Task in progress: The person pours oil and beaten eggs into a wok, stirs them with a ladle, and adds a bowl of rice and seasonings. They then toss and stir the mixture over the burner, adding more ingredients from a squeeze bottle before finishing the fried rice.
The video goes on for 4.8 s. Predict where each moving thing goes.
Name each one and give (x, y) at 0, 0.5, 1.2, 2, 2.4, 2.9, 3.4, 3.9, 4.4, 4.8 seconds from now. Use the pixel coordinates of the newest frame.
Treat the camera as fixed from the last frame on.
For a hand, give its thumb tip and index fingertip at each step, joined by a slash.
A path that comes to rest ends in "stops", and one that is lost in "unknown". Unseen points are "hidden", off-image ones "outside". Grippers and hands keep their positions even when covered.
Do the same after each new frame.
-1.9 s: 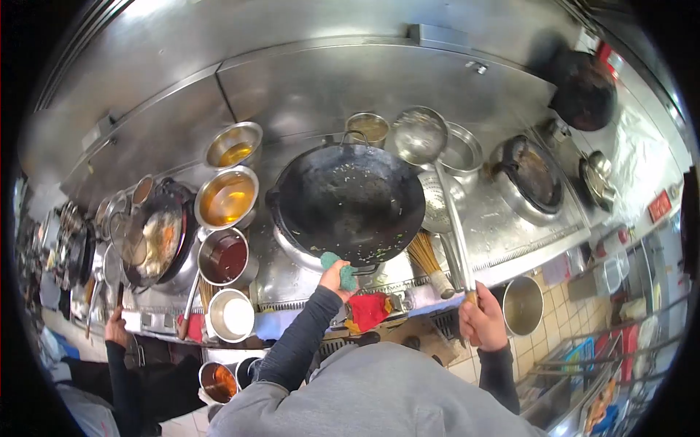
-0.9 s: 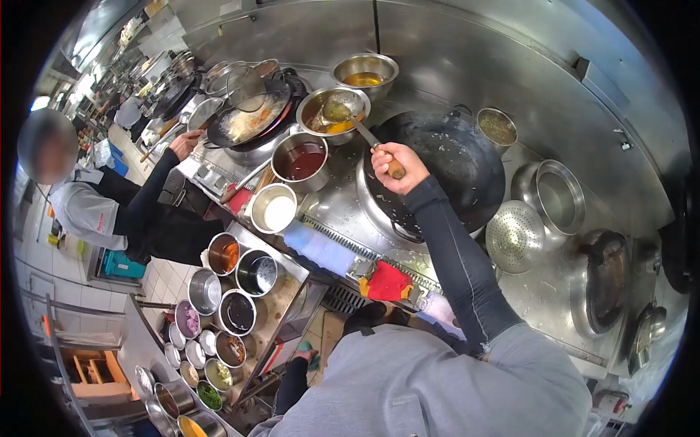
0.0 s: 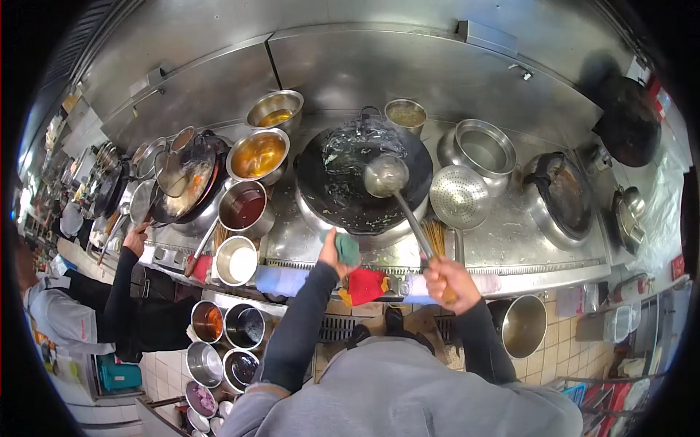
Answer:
long steel ladle with wooden handle: (407, 214) (400, 195) (422, 191) outside outside outside outside outside outside outside
green cloth: (345, 247) (352, 257) (360, 281) stops
left hand: (332, 226)/(350, 237) (354, 244)/(361, 250) (337, 315)/(329, 304) outside outside outside outside outside outside outside
right hand: (434, 262)/(425, 257) (421, 261)/(427, 236) (441, 244)/(437, 235) (385, 430)/outside outside outside outside outside outside outside

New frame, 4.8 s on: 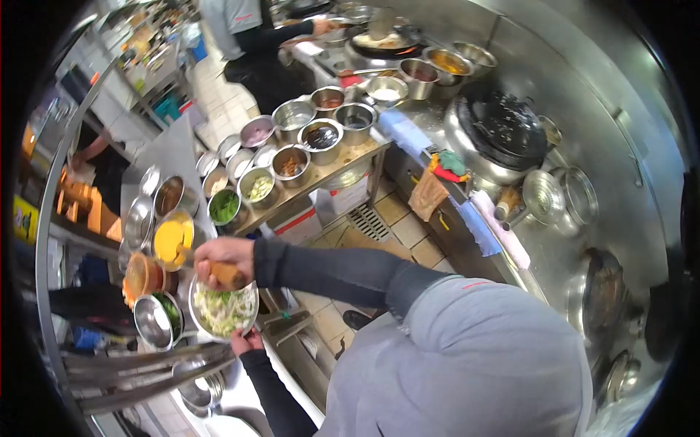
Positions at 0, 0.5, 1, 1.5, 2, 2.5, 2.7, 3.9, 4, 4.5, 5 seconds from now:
long steel ladle with wooden handle: (189, 255) (290, 239) (507, 124) (525, 128) (511, 137) (502, 136) (492, 124) hidden hidden hidden hidden
steel bowl of rice and chopped vegetables: (223, 305) (260, 264) (397, 134) (445, 83) (409, 151) (404, 147) (394, 145) (235, 221) (234, 220) (231, 210) (238, 208)
small metal seasoning spoon: hidden hidden hidden hidden hidden (251, 153) (251, 153) (229, 164) (226, 165) (219, 147) (211, 178)
left hand: (238, 327)/(238, 321) (272, 291)/(272, 289) (380, 169)/(380, 166) (420, 115)/(421, 113) (382, 181)/(385, 182) (385, 180)/(387, 180) (378, 182)/(380, 180) (253, 263)/(254, 259) (252, 263)/(254, 258) (249, 249)/(251, 246) (260, 241)/(264, 238)
right hand: (195, 261)/(201, 262) (340, 237)/(321, 248) (533, 146)/(521, 140) (530, 140)/(526, 139) (510, 164)/(517, 152) (503, 162)/(511, 151) (500, 127)/(502, 121) (230, 158)/(234, 160) (229, 162)/(231, 163) (230, 140)/(229, 142) (219, 173)/(218, 175)

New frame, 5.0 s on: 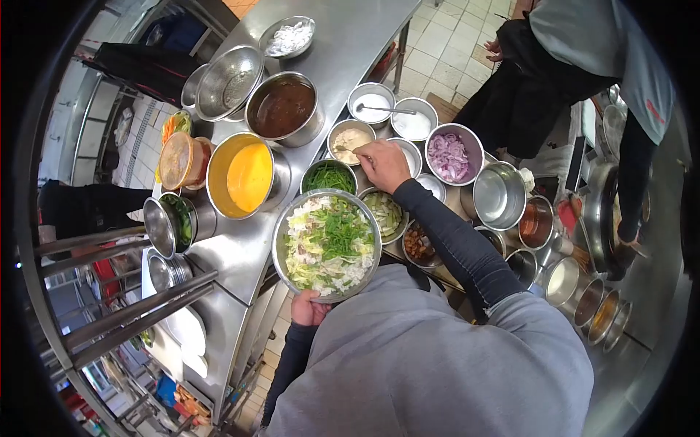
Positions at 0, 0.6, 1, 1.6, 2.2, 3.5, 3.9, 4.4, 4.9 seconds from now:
steel bowl of rice and chopped vegetables: (327, 246) (325, 246) (325, 233) (343, 193) (340, 206) (328, 224) (330, 221) (350, 169) (304, 245)
small metal seasoning spoon: (348, 150) (353, 159) (371, 148) (435, 129) (414, 136) (389, 98) (387, 99) (434, 113) (417, 157)
left hand: (312, 289)/(322, 278) (309, 289)/(319, 278) (306, 275)/(313, 261) (317, 239)/(327, 225) (315, 249)/(323, 234) (308, 272)/(310, 253) (308, 266)/(313, 251) (326, 213)/(331, 200) (309, 293)/(317, 275)
right hand: (362, 158)/(359, 154) (366, 163)/(364, 160) (394, 142)/(389, 143) (451, 134)/(450, 130) (426, 139)/(425, 135) (404, 88)/(405, 90) (404, 89)/(405, 91) (458, 110)/(451, 109) (440, 144)/(438, 142)

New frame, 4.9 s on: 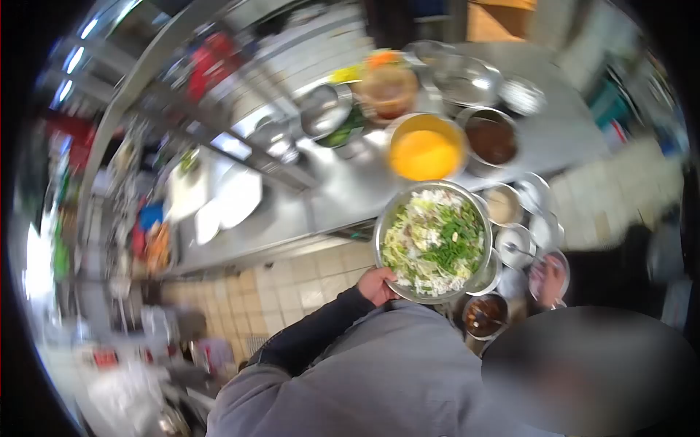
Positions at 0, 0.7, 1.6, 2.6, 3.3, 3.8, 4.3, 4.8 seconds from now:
steel bowl of rice and chopped vegetables: (433, 241) (269, 228) (256, 213) (256, 213) (256, 213) hidden hidden hidden
small metal seasoning spoon: (530, 256) hidden (543, 199) (405, 195) hidden hidden hidden hidden
left hand: (394, 275)/(408, 268) (280, 260)/(281, 261) (285, 288)/(290, 284) (318, 284)/(319, 279) (368, 269)/(365, 270) (376, 264)/(379, 263) (416, 283)/(418, 283) (393, 303)/(391, 303)
right hand: (549, 261)/(547, 258) (584, 241)/(585, 233) (559, 205)/(559, 205) (432, 211)/(433, 206) (479, 297)/(479, 290) outside outside outside

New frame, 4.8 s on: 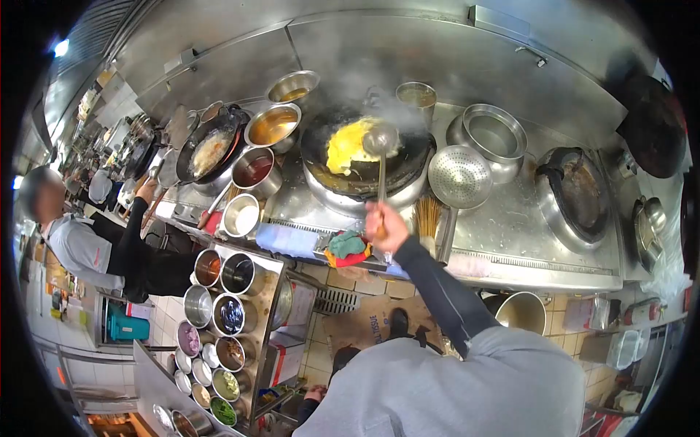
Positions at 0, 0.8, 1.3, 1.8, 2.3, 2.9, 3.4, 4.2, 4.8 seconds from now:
black wok: (365, 151) (365, 151) (365, 151) (365, 151) (365, 151) (365, 145) (356, 157) (354, 148) (352, 144)
long steel ladle with wooden handle: (382, 175) (348, 168) (372, 155) (361, 175) (392, 154) (359, 174) (375, 197) (381, 194) (359, 165)
left hand: (321, 381)/(323, 382) (309, 294)/(315, 287) (320, 271)/(328, 268) (325, 251)/(333, 248) (332, 258)/(340, 254) (362, 195)/(358, 195) (359, 199)/(355, 200) (364, 197)/(360, 197) (358, 216)/(353, 187)
right hand: (381, 199)/(373, 204) (364, 191)/(357, 197) (378, 189)/(370, 195) (368, 206)/(360, 213) (423, 201)/(418, 176) (383, 215)/(386, 202) (446, 256)/(435, 224) (436, 244)/(429, 214) (380, 211)/(386, 194)

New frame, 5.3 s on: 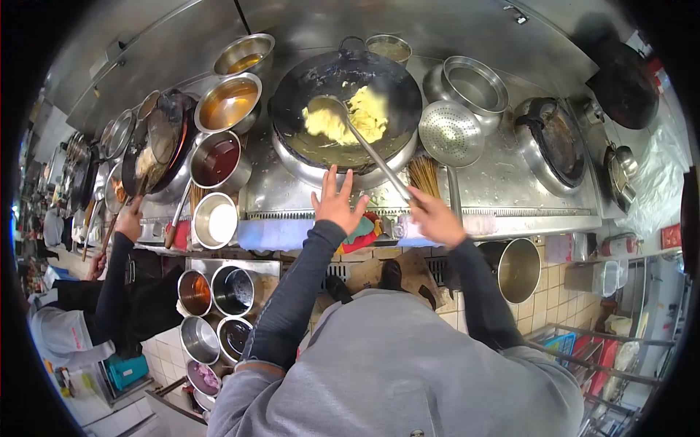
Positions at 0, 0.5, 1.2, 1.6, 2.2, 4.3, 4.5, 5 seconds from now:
black wok: (346, 110) (347, 108) (342, 120) (344, 127) (347, 129) (345, 113) stops
long steel ladle with wooden handle: (370, 151) (369, 157) (387, 142) (390, 154) (389, 139) (347, 81) (343, 94) (389, 87)
steel bowl of rice and chopped vegetables: hidden hidden hidden hidden hidden outside outside (325, 334)
left hand: (366, 199)/(349, 170) (364, 172)/(354, 172) (384, 185)/(374, 187) (379, 206)/(371, 206) (376, 220)/(369, 218) outside outside (359, 362)/(351, 353)
right hand: (415, 206)/(411, 185) (415, 216)/(411, 189) (447, 184)/(438, 166) (462, 212)/(451, 185) (442, 194)/(435, 175) (369, 96)/(372, 98) (370, 95)/(380, 102) (457, 126)/(432, 126)

